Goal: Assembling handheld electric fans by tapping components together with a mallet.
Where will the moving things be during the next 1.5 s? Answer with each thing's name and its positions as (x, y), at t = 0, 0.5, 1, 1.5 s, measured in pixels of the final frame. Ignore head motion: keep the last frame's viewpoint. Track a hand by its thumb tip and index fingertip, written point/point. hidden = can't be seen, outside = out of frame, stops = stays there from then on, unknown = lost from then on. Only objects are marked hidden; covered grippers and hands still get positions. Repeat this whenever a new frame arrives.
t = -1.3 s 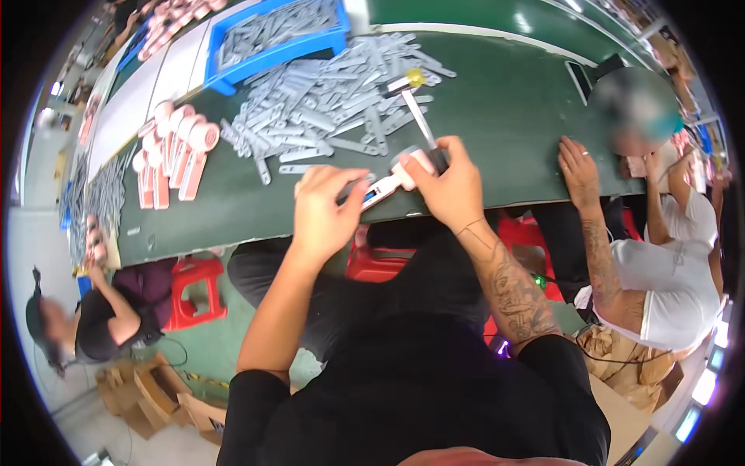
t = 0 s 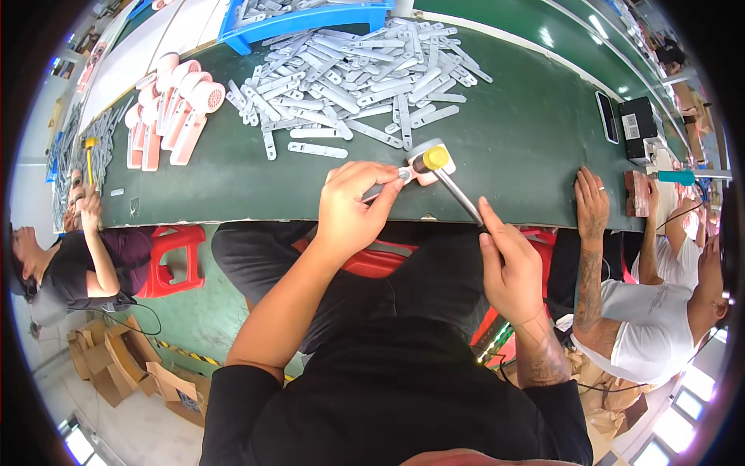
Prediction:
yellow-headed mallet: (458, 193) (446, 188) (422, 200) (388, 193)
left hand: (397, 183)/(393, 180) (400, 183)/(393, 177) (373, 199)/(359, 188) (374, 195)/(344, 158)
right hand: (485, 235)/(482, 197) (473, 229)/(463, 193) (463, 239)/(446, 201) (435, 232)/(411, 198)

